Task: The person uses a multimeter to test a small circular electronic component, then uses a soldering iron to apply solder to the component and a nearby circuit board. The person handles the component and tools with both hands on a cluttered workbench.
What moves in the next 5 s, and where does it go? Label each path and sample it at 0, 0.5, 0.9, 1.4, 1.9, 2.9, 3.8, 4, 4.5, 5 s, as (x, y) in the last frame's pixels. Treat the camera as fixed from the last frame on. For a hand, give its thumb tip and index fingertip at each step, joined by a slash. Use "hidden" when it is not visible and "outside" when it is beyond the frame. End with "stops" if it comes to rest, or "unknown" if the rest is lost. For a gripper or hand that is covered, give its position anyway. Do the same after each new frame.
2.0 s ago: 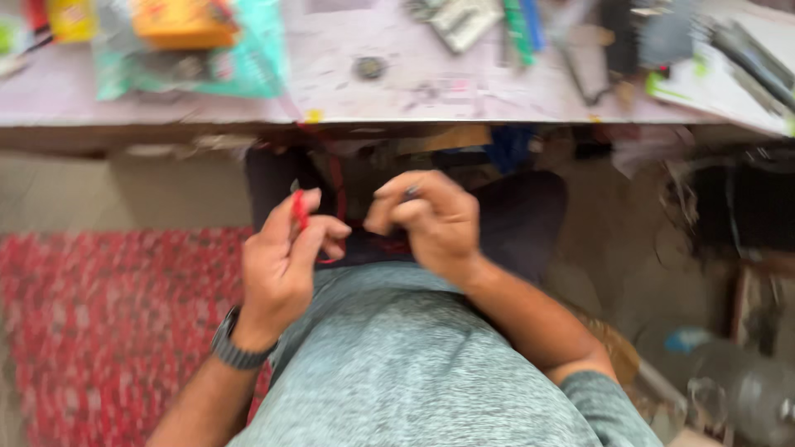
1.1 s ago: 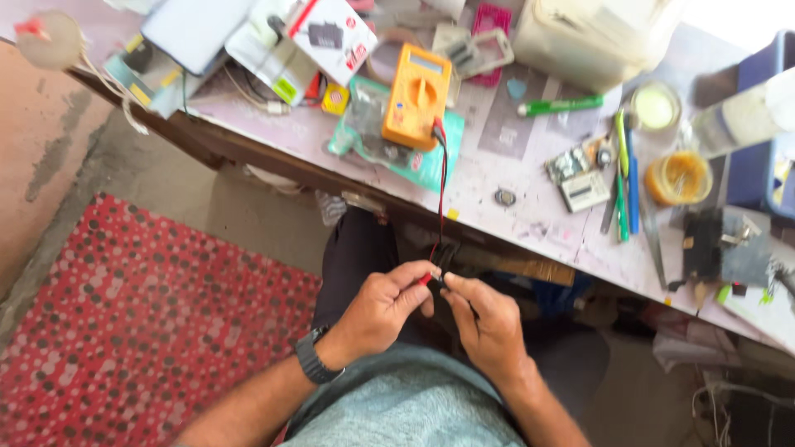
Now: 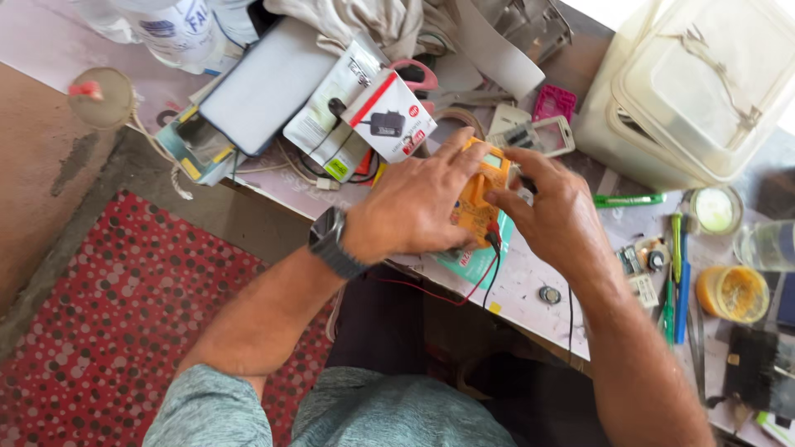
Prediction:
yellow digital multimeter: (478, 195) (465, 201) (396, 247) (455, 272) (497, 278) (538, 287) stops
black test probe: (527, 184) (550, 222) (482, 254) (535, 240) (661, 307) (584, 321) (551, 298) (547, 291) (549, 281) (549, 277)
teal plastic pouch of parts: (457, 246) (457, 246) (464, 208) (460, 196) stops
left hand: (471, 250)/(478, 141) (442, 259)/(489, 133) (378, 303)/(411, 186) (429, 318)/(480, 222) (475, 315)/(527, 232) (492, 330)/(564, 226) (500, 321)/(563, 215) (498, 321)/(561, 215) (501, 328)/(563, 218) (500, 328)/(562, 216)
right hand: (493, 197)/(506, 160) (513, 226)/(525, 210) (456, 256)/(473, 210) (515, 244)/(527, 220) (633, 301)/(636, 290) (550, 305)/(555, 286) (529, 288)/(549, 286) (531, 283)/(548, 280) (535, 285)/(549, 279) (533, 278)/(542, 274)

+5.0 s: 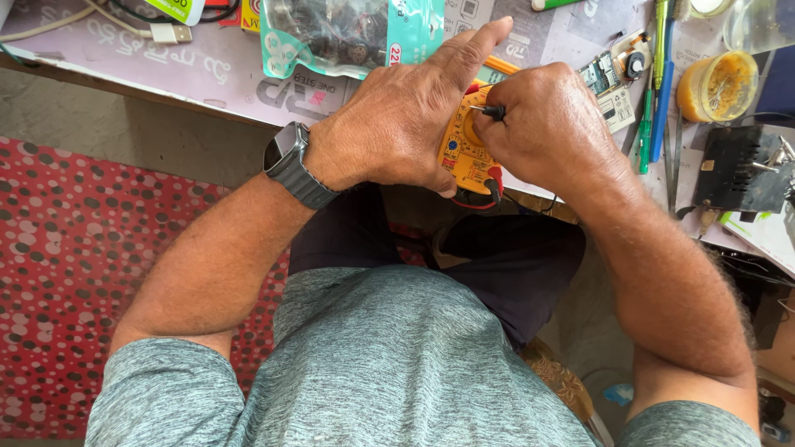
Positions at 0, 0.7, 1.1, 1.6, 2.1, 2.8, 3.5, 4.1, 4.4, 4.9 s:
yellow digital multimeter: (478, 130) (473, 125) (473, 125) (473, 125) (473, 125) (473, 125) (473, 125) (473, 125) (469, 127) (456, 131)
red test probe: (472, 89) (414, 184) (423, 215) (422, 205) (434, 221) (432, 219) (430, 218) (408, 183) (429, 169) (435, 177)
black test probe: (494, 112) (477, 236) (453, 220) (467, 224) (456, 224) (453, 222) (453, 223) (549, 169) (491, 104) (466, 100)
left hand: (449, 190)/(496, 16) (410, 200)/(419, 176) (418, 226)/(430, 205) (416, 224)/(432, 199) (428, 236)/(446, 206) (425, 236)/(444, 206) (423, 232)/(440, 204) (425, 209)/(424, 157) (442, 201)/(433, 154) (449, 192)/(434, 163)
right hand: (476, 119)/(487, 110) (466, 246)/(467, 219) (444, 232)/(449, 208) (462, 236)/(456, 210) (452, 235)/(449, 207) (452, 233)/(447, 207) (450, 232)/(447, 206) (513, 167)/(534, 161) (467, 122)/(485, 92) (469, 109)/(478, 83)

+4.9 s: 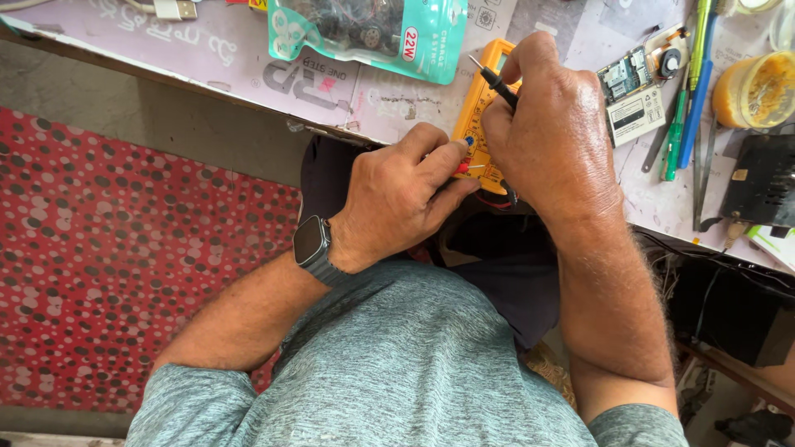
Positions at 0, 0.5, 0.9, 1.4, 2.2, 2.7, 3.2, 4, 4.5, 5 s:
red test probe: (462, 168) (437, 181) (436, 195) (437, 196) (493, 251) (534, 289) (547, 248) (514, 238) (516, 232) (514, 231)
black test probe: (499, 87) (474, 213) (465, 204) (467, 207) (541, 154) (661, 216) (608, 202) (601, 209) (595, 207) (596, 204)
left hand: (476, 185)/(463, 154) (429, 194)/(441, 165) (430, 206)/(445, 184) (432, 207)/(447, 186) (473, 283)/(506, 264) (520, 281)/(560, 254) (541, 231)/(553, 201) (530, 221)/(540, 193) (535, 217)/(542, 192) (537, 213)/(539, 187)
right hand: (502, 97)/(514, 69) (470, 228)/(472, 201) (466, 220)/(470, 193) (469, 221)/(472, 194) (517, 150)/(548, 123) (636, 191)/(633, 164) (585, 186)/(611, 181) (581, 195)/(607, 189) stops

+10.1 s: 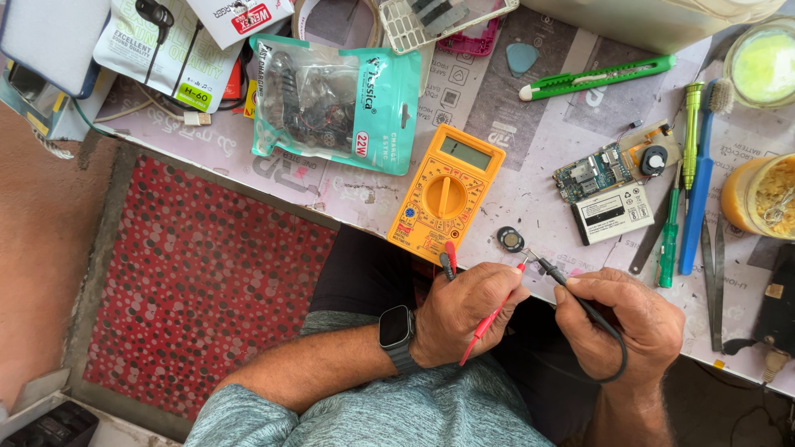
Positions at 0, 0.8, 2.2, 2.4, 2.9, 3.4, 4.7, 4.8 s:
red test probe: (492, 314) (488, 319) (481, 315) (476, 314) (478, 315) (474, 312) stops
left hand: (527, 297)/(516, 275) (517, 300)/(516, 280) (507, 300)/(513, 279) (505, 301)/(509, 282) (503, 302)/(509, 284) (502, 300)/(504, 279) stops
right hand: (558, 286)/(578, 281) (564, 290)/(585, 288) (569, 293)/(591, 291) (568, 292)/(590, 291) (569, 293)/(590, 291) (565, 295)/(584, 292) (558, 293)/(576, 290) (558, 292)/(574, 290)

